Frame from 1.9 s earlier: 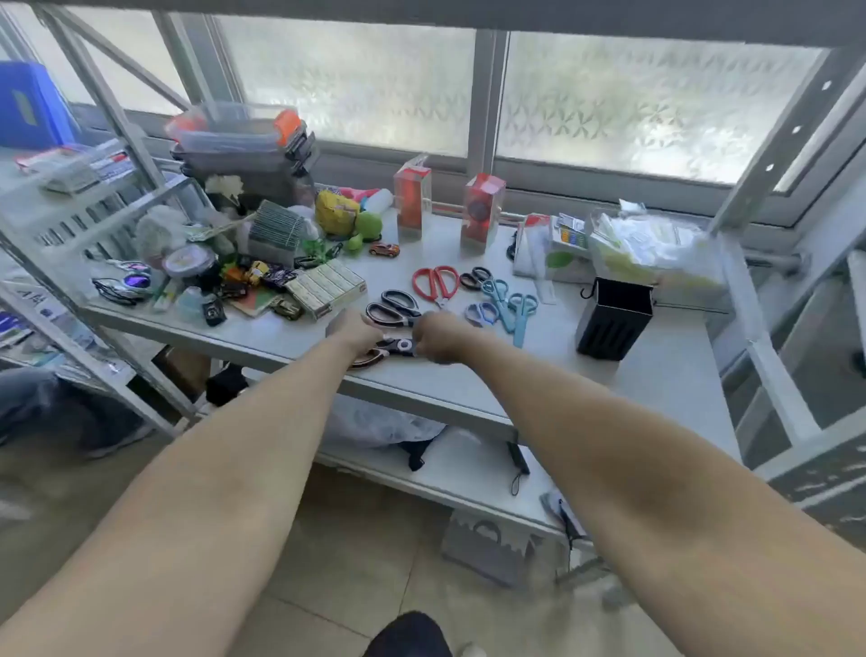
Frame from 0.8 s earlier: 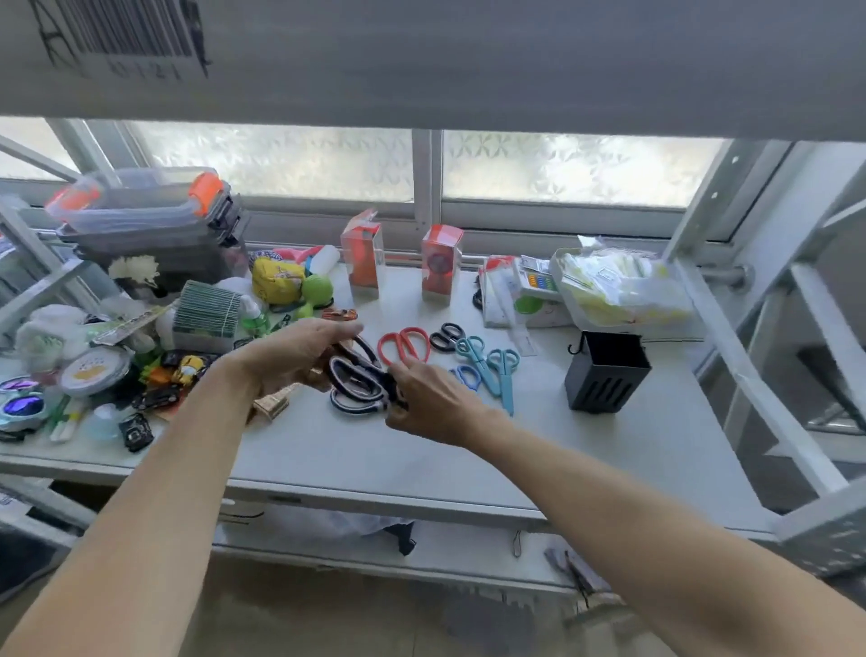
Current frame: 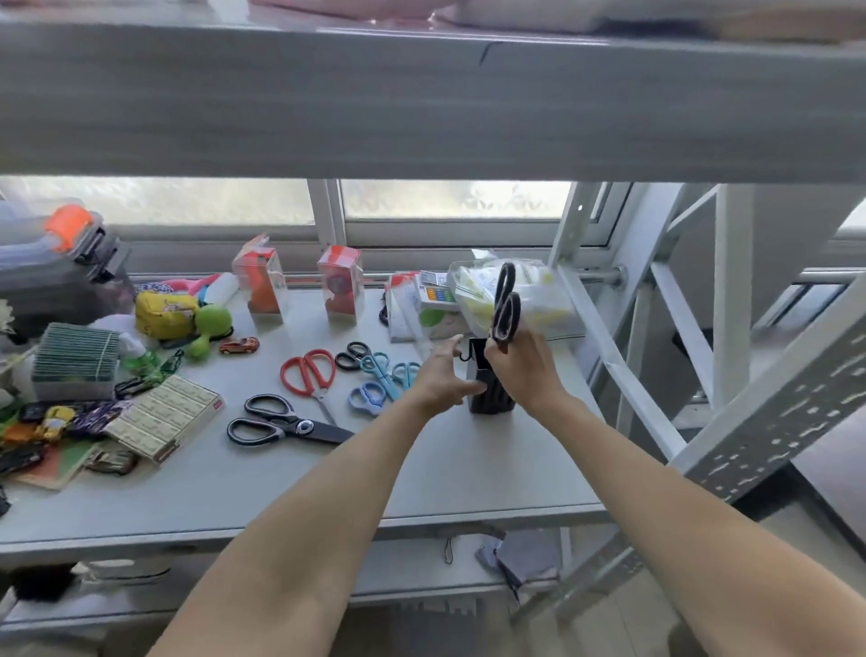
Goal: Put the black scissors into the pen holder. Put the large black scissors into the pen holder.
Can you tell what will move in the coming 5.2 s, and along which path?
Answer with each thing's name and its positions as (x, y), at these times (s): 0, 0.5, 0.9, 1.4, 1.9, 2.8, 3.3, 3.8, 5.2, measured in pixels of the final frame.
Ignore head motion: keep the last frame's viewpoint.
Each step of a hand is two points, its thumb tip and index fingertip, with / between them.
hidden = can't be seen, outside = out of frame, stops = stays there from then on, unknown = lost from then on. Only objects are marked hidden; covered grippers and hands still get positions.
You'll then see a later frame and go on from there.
black scissors: (503, 317) (483, 337) (481, 346) stops
large black scissors: (290, 425) (290, 425) (290, 425) (290, 425) (290, 425) (298, 424) (435, 398) (560, 304) (490, 352)
left hand: (483, 385)/(460, 334) (477, 380)/(473, 348) (490, 387)/(482, 356) (489, 386)/(476, 349) (341, 380)/(345, 371) (257, 400)/(261, 408) (377, 320)/(386, 336) (483, 383)/(469, 338) (399, 359)/(403, 346)
right hand: (498, 344)/(497, 335) (474, 352)/(481, 344) (446, 353)/(477, 319) (477, 305)/(479, 290) (359, 350)/(358, 354) (338, 439)/(331, 422) (423, 411)/(425, 406) (521, 313)/(529, 305) (549, 357)/(539, 361)

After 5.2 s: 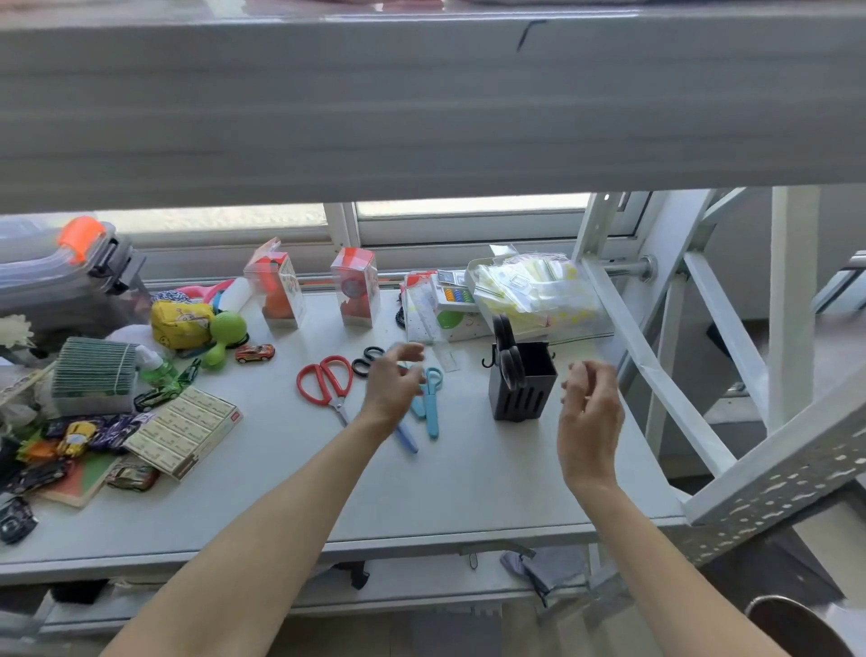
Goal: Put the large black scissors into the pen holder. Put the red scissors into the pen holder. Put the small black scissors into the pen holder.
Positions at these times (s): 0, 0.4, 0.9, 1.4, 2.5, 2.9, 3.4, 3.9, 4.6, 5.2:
red scissors: (332, 392) (332, 389) (315, 418) (323, 437) (561, 324) (526, 348) (539, 355) stops
small black scissors: (369, 363) (369, 363) (369, 363) (369, 363) (369, 363) (369, 363) (369, 363) (376, 361) (349, 393) (340, 419)
left hand: (418, 368)/(422, 353) (308, 399)/(318, 368) (295, 411)/(299, 394) (299, 422)/(302, 419) (505, 396)/(492, 343) (510, 394)/(500, 360) (476, 395)/(477, 351) (363, 370)/(372, 348) (344, 405)/(339, 387) (323, 424)/(323, 417)
right hand: (579, 366)/(568, 370) (368, 428)/(360, 412) (361, 442)/(345, 436) (356, 451)/(340, 428) (543, 344)/(551, 319) (516, 377)/(518, 353) (569, 374)/(552, 344) (584, 390)/(586, 362) (369, 427)/(356, 401) (352, 434)/(343, 404)

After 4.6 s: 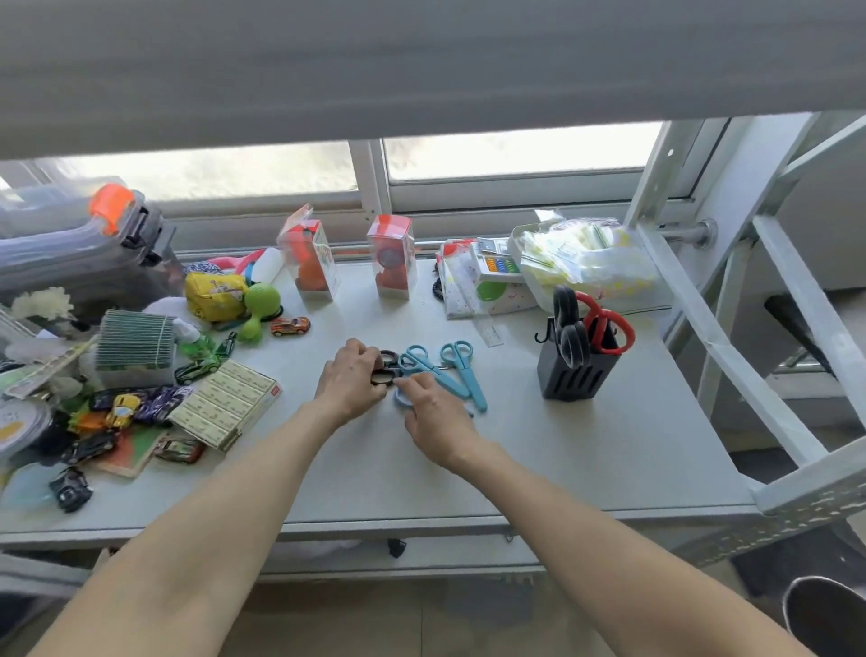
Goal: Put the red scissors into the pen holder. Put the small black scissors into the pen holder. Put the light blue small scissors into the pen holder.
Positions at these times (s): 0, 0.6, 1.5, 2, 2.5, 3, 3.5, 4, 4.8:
small black scissors: (390, 368) (383, 395) (657, 395) (675, 284) (610, 323) (622, 335) (622, 335) (622, 335) hidden
small periwinkle-blue scissors: (405, 397) (405, 397) (405, 397) (405, 397) (405, 397) (405, 397) (419, 406) (559, 419) (637, 300)
left hand: (385, 381)/(378, 362) (366, 401)/(366, 394) (511, 353)/(504, 329) (568, 372)/(550, 330) (568, 373)/(555, 338) (406, 373)/(403, 357) (419, 418)/(406, 395) (519, 381)/(508, 381) (569, 369)/(561, 331)
right hand: (414, 405)/(398, 377) (395, 411)/(385, 381) (652, 387)/(645, 395) (663, 272)/(661, 280) (609, 288)/(621, 345) (552, 330)/(537, 350) (450, 405)/(440, 394) (540, 414)/(542, 394) (615, 298)/(634, 328)

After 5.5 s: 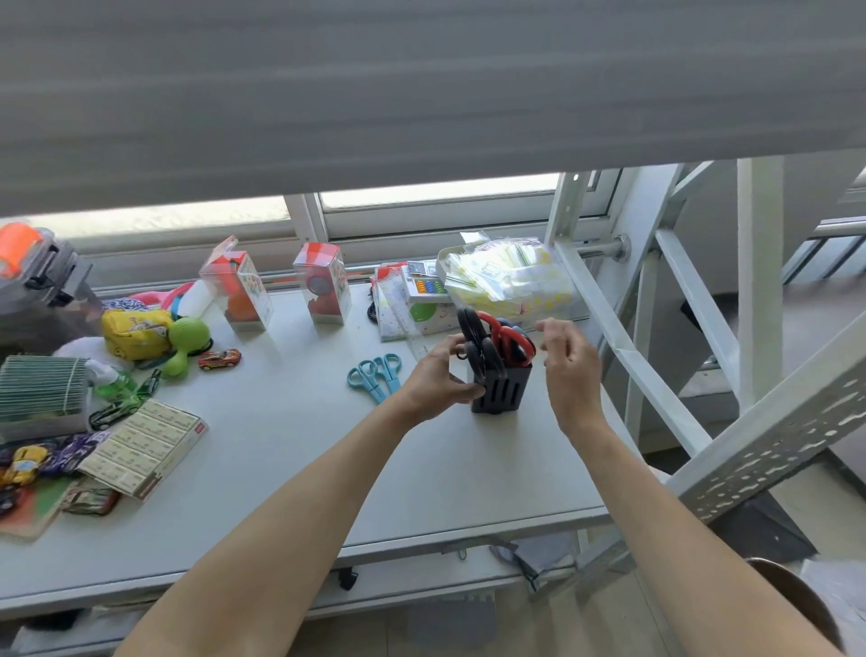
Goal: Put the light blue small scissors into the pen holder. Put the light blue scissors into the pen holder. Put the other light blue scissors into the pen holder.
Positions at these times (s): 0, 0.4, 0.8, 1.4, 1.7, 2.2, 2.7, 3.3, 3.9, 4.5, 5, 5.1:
light blue scissors: (368, 382) (374, 388) (362, 383) (429, 418) (576, 396) (548, 306) (520, 324) stops
light blue scissors: (390, 371) (390, 371) (390, 371) (390, 371) (390, 371) (390, 371) (390, 371) (395, 388) (385, 402) (531, 416) (575, 292) (563, 292)
left hand: (481, 388)/(474, 345) (355, 376)/(353, 352) (348, 388)/(352, 366) (402, 374)/(401, 394) (472, 390)/(456, 344) (495, 381)/(487, 355) (493, 380)/(485, 353) (393, 362)/(394, 334) (371, 388)/(367, 382) (448, 372)/(442, 364) (497, 378)/(494, 345) (497, 378)/(496, 344)
right hand: (549, 321)/(529, 330) (449, 423)/(441, 434) (388, 420)/(374, 402) (426, 421)/(426, 421) (562, 386)/(556, 394) (531, 310)/(532, 309) (526, 306)/(518, 336) (505, 410)/(495, 428) (413, 414)/(411, 406) (509, 414)/(509, 420) (552, 290)/(551, 297) (540, 296)/(537, 303)

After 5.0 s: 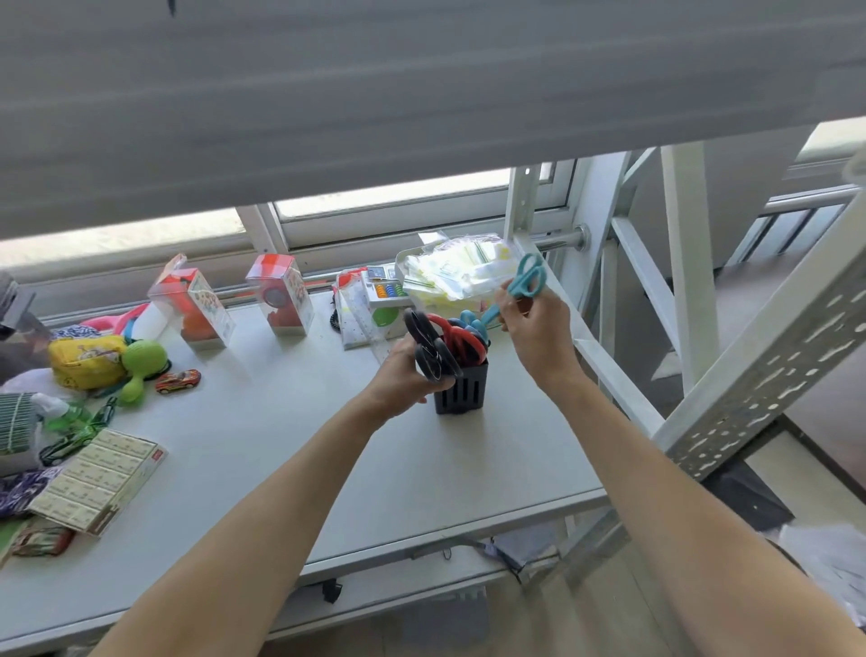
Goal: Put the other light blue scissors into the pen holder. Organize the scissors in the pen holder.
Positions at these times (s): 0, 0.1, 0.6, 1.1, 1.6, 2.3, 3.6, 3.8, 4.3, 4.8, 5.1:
black scissors: (425, 351) (425, 351) (425, 351) (425, 351) (425, 351) (421, 328) (410, 329) (410, 329) (420, 366) (417, 357) (413, 354)
large black scissors: (440, 350) (440, 350) (440, 350) (440, 350) (440, 350) (437, 327) (423, 327) (423, 327) (426, 331) (434, 357) (430, 354)
red scissors: (463, 344) (463, 344) (463, 344) (463, 344) (463, 344) (460, 342) (437, 324) (437, 324) (434, 327) hidden hidden
light blue scissors: (472, 326) (472, 326) (472, 326) (472, 326) (472, 326) (471, 332) (457, 335) (457, 336) (454, 334) hidden hidden
light blue scissors: (517, 289) (506, 289) (491, 282) (491, 309) (484, 328) (486, 335) (470, 339) stops
black slotted pen holder: (460, 383) (460, 383) (460, 383) (460, 383) (460, 383) (460, 383) (439, 389) stops
left hand: (454, 379)/(450, 345) (454, 378)/(452, 345) (452, 380)/(451, 355) (450, 381)/(446, 351) (458, 390)/(427, 328) (460, 353)/(433, 308) (452, 342)/(428, 301) (453, 341)/(427, 299) (455, 349)/(454, 278) (463, 348)/(465, 307) (459, 352)/(462, 317)
right hand: (500, 286)/(501, 293) (489, 293)/(488, 301) (481, 295)/(484, 302) (472, 322)/(483, 342) (488, 311)/(482, 299) (475, 365)/(462, 294) (451, 364)/(439, 303) (454, 368)/(442, 312) (458, 358)/(450, 320) (453, 361)/(462, 311) (459, 361)/(465, 310)

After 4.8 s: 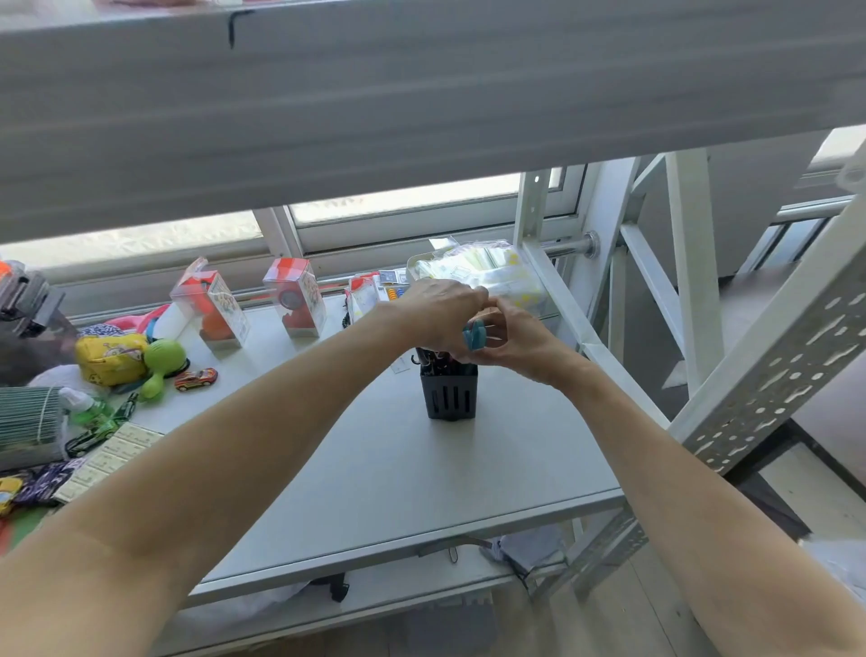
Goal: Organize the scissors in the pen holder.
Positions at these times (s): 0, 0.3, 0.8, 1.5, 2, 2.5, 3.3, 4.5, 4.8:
black scissors: (426, 358) (423, 354) (428, 354) (417, 348) (423, 328) (419, 334) (417, 333) (419, 347) (418, 347)
large black scissors: (442, 358) (439, 354) (442, 354) (428, 348) (438, 330) (433, 334) (425, 330) (429, 346) (426, 345)
red scissors: hidden hidden hidden (439, 343) (458, 332) (456, 334) (437, 334) (440, 351) (437, 351)
light blue scissors: (475, 336) (478, 336) (491, 319) (476, 318) (476, 321) (466, 325) (473, 361) stops
left hand: (472, 350)/(473, 310) (467, 353)/(471, 319) (473, 346)/(468, 324) (459, 342)/(455, 327) (418, 277)/(430, 268) (464, 379)/(425, 346) (459, 370)/(415, 291) (458, 393)/(443, 339) (455, 416)/(412, 360)
right hand: (461, 361)/(470, 314) (467, 362)/(474, 312) (483, 333)/(491, 291) (476, 335)/(472, 287) (471, 345)/(464, 303) (464, 324)/(454, 306) (460, 387)/(449, 338) (448, 387)/(440, 339) (452, 421)/(474, 346)

